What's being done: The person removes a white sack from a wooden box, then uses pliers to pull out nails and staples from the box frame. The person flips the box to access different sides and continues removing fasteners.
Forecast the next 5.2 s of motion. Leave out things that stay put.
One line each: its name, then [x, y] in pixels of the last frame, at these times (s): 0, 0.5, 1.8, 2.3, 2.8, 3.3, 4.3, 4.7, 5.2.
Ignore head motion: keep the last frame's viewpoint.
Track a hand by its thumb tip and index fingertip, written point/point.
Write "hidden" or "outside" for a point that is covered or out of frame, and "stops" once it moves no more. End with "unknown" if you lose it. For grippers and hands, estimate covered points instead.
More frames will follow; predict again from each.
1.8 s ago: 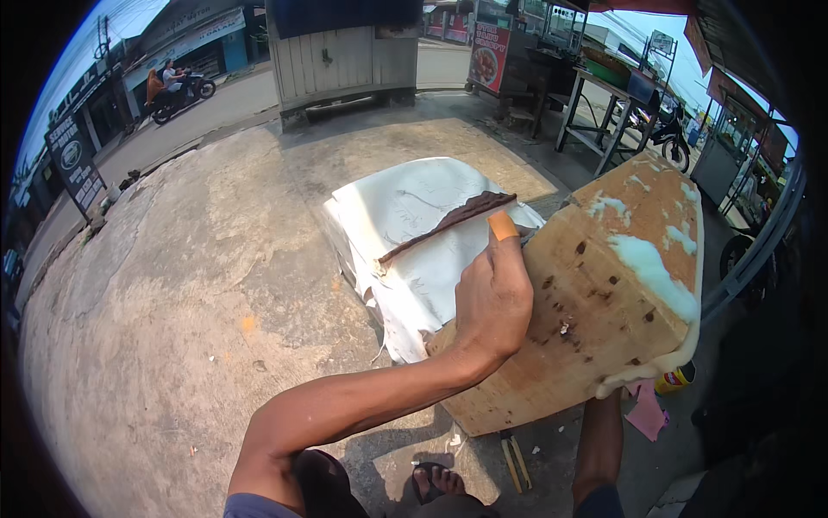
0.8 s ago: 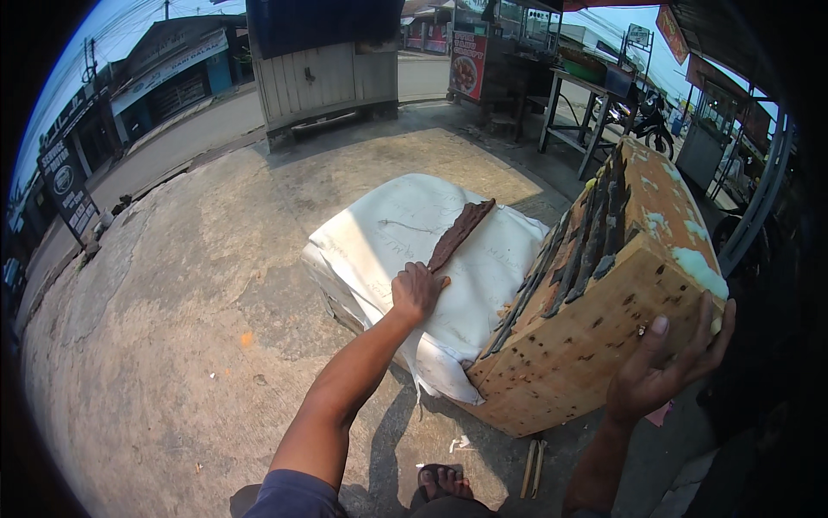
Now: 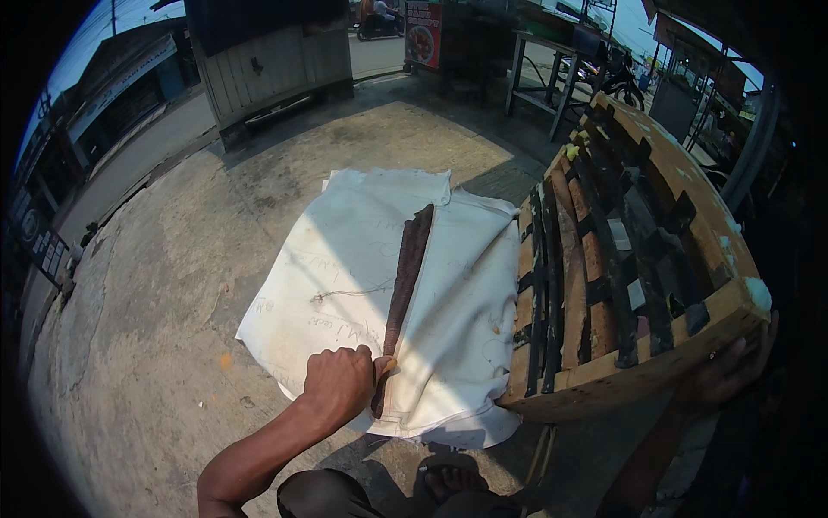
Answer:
wooden chair frame with yellow foam: [569, 311] [556, 267] [564, 297] [607, 313] [607, 333] [572, 326] [582, 323] [585, 327] [558, 343]
white backrest cover with brown strip: [388, 304] [378, 306] [366, 429] [424, 426] [357, 410] [345, 426] [387, 439] [375, 437] [426, 462]
white seat cover with brown strip: hidden hidden [432, 283] [432, 283] [432, 283] [432, 283] [413, 309] [399, 312] [382, 314]
left hand: [389, 362]/[357, 372] [493, 212]/[477, 199] [255, 354]/[263, 389] [451, 377]/[449, 333] [528, 465]/[497, 468] [487, 468]/[474, 483] [529, 337]/[524, 322] [544, 324]/[531, 316] [534, 285]/[510, 283]
right hand: [745, 341]/[767, 320] [719, 307]/[727, 262] [749, 261]/[742, 240] [738, 234]/[740, 218] [746, 232]/[747, 216] [683, 96]/[690, 98] [589, 380]/[600, 374] [581, 365]/[566, 363] [543, 409]/[534, 408]

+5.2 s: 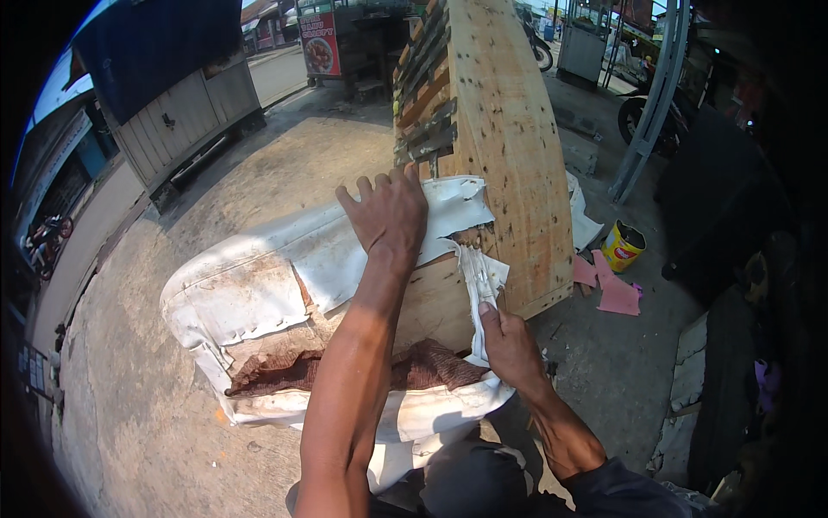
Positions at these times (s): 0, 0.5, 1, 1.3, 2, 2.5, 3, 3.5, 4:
wooden chair frame with yellow foam: [472, 227] [472, 264] [466, 271] [451, 234] [416, 196] [428, 235] [443, 252] [440, 242] [438, 250]
white backrest cover with brown strip: [388, 414] [403, 432] [419, 428] [425, 384] [407, 408] stops
white seat cover with brown strip: [298, 265] [286, 284] [290, 281] [285, 231] [229, 214] [227, 274] [238, 278] [254, 280] [255, 279]
pliers with yellow handles: [546, 378] [546, 378] [546, 378] [546, 378] [550, 385] [546, 392] [545, 344] [516, 278] [526, 263]
left hand: [410, 171]/[396, 186] [366, 178]/[369, 207] [405, 185]/[396, 199] [412, 154]/[400, 156] [364, 110]/[340, 129] [342, 137]/[331, 150] [338, 145]/[328, 162] [344, 138]/[336, 153] [354, 140]/[345, 155]
right hand: [484, 301]/[485, 314] [470, 345]/[479, 348] [459, 301]/[478, 295] [449, 249]/[456, 288] [533, 398]/[556, 388] [538, 401]/[550, 388] [538, 368]/[540, 335] [501, 293]/[521, 271] [525, 274]/[532, 258]

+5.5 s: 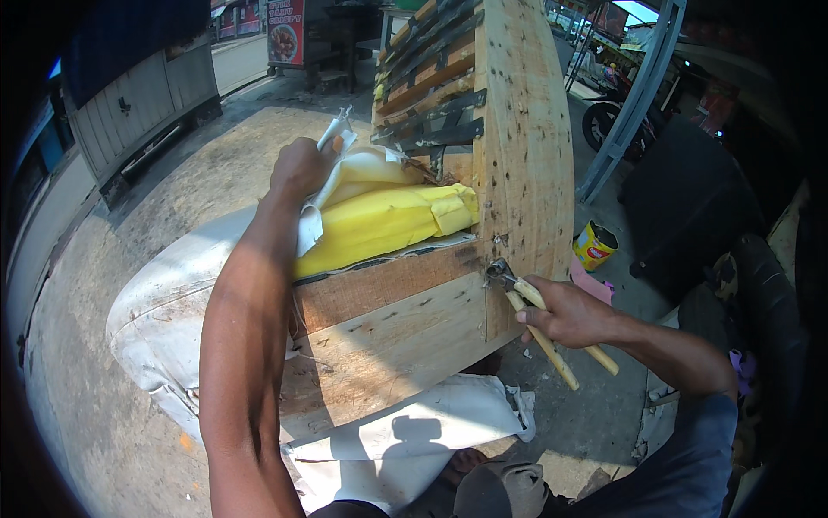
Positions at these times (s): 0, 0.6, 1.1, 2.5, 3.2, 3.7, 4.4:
wooden chair frame with yellow foam: [433, 265] [443, 262] [450, 257] [416, 267] [422, 267] [425, 264] [417, 280]
white seat cover with brown strip: [194, 291] [199, 286] [207, 279] [223, 295] [228, 294] [230, 286] [222, 293]
pliers with yellow handles: [537, 315] [524, 318] [567, 269] [401, 391] [389, 416] [366, 415] [400, 412]
left hand: [341, 143]/[317, 163] [350, 142]/[327, 164] [353, 146]/[331, 165] [361, 130]/[346, 148] [367, 131]/[351, 150] [372, 121]/[356, 144] [364, 125]/[345, 151]
right hand: [516, 319]/[519, 306] [523, 322]/[529, 308] [534, 258]/[542, 262] [406, 364]/[433, 357] [393, 396]/[393, 384] [361, 383]/[384, 381] [403, 420]/[401, 412]

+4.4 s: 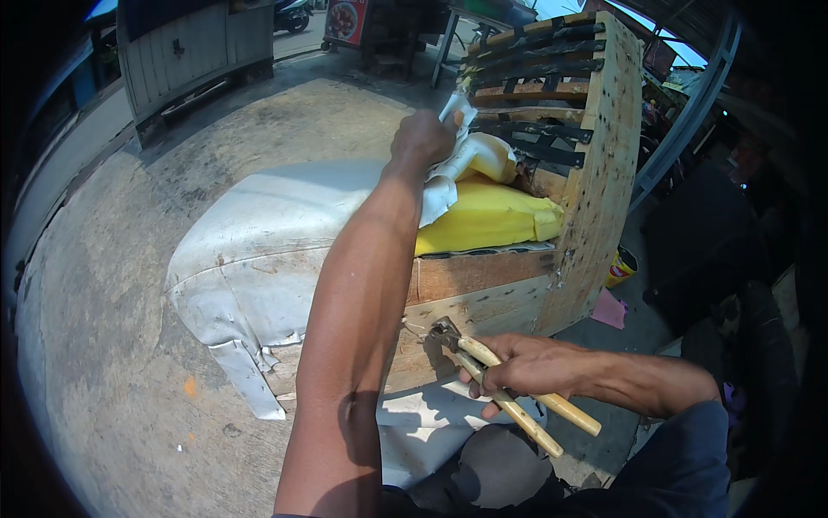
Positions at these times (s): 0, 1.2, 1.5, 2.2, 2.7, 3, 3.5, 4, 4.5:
wooden chair frame with yellow foam: [479, 265] [495, 255] [499, 234] [524, 261] [524, 269] [522, 232] [505, 255] [488, 246] [503, 234]
white seat cover with brown strip: [278, 246] [263, 229] [281, 197] [233, 283] [307, 244] [248, 246] [217, 385] [311, 350] [272, 288]
pliers with yellow handles: [498, 376] [558, 417] stops
left hand: [460, 116]/[431, 133] [428, 105]/[391, 129] [412, 101]/[381, 139] [157, 415]/[154, 409] [305, 250]/[265, 207] [318, 220]/[284, 226] [97, 308]/[96, 334] [326, 234]/[314, 194] [429, 292]/[420, 249]
right hand: [477, 387]/[468, 381] [550, 402]/[560, 386] [597, 242]/[624, 217] [602, 228]/[647, 212] [602, 203]/[647, 183] [603, 256]/[651, 245] [626, 197]/[656, 178] [547, 101]/[561, 84] [465, 138]/[464, 153]

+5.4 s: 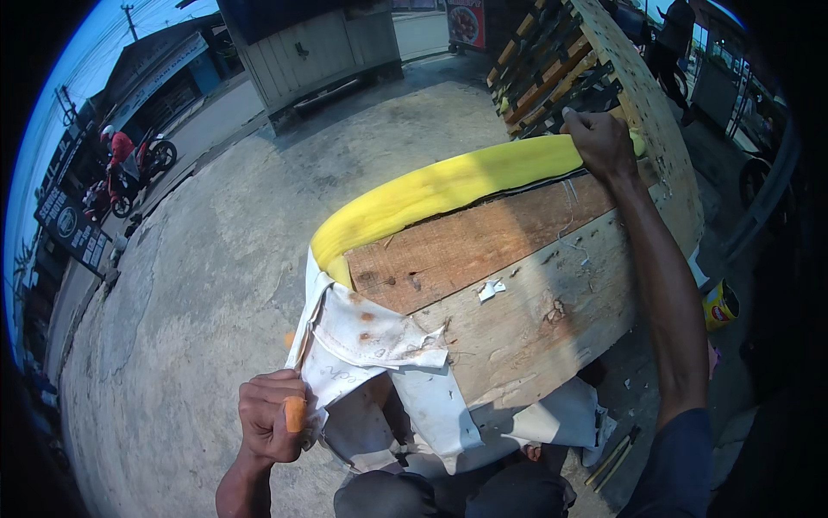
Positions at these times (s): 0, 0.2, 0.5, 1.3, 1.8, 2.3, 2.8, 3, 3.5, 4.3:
wooden chair frame with yellow foam: [530, 240] [510, 216] [522, 210] [506, 243] [533, 247] [540, 232] [550, 247] [558, 237] [585, 225] [633, 231]
white seat cover with brown strip: [362, 363] [377, 356] [363, 351] [389, 359] [376, 354] [354, 372] [323, 346] [315, 338] [317, 314] [331, 280]
left hand: [311, 411]/[298, 430] [398, 416]/[380, 437] [295, 334]/[335, 356] [386, 216]/[368, 232] [374, 221]/[361, 237] [359, 303]/[352, 310] [356, 307]/[345, 307] [355, 306]/[343, 303] [323, 282]/[308, 265] [306, 299]/[295, 289]
right hand: [567, 106]/[572, 129] [551, 107]/[556, 127] [583, 128]/[580, 143] [653, 267]/[638, 261] [660, 271]/[646, 275] [653, 280]/[647, 268] [643, 334]/[637, 326] [641, 330]/[634, 317] [636, 312]/[650, 313] [610, 314]/[649, 298]

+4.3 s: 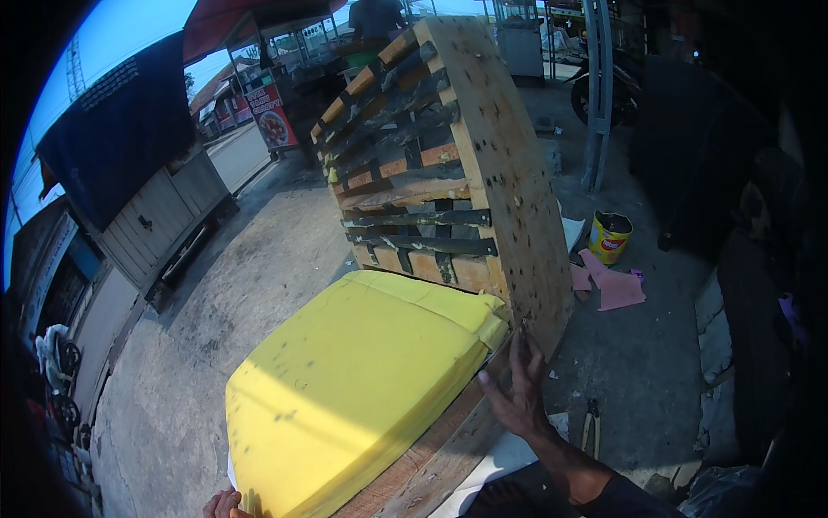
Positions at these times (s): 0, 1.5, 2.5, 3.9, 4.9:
wooden chair frame with yellow foam: [427, 330] [360, 313] [302, 305] stops
white seat cover with brown strip: [232, 469] [323, 503] [309, 479] [292, 496] outside
pliers with yellow handles: [591, 427] [591, 427] [591, 427] [591, 437] [296, 445]
left hand: [220, 494]/[213, 485] [218, 426]/[219, 434] [285, 442]/[261, 416] [197, 392]/[214, 400] [216, 447]/[240, 425]
right hand: [480, 377]/[518, 332] [459, 274]/[451, 253] [525, 398]/[536, 378] [584, 435]/[596, 417] [344, 417]/[310, 395]

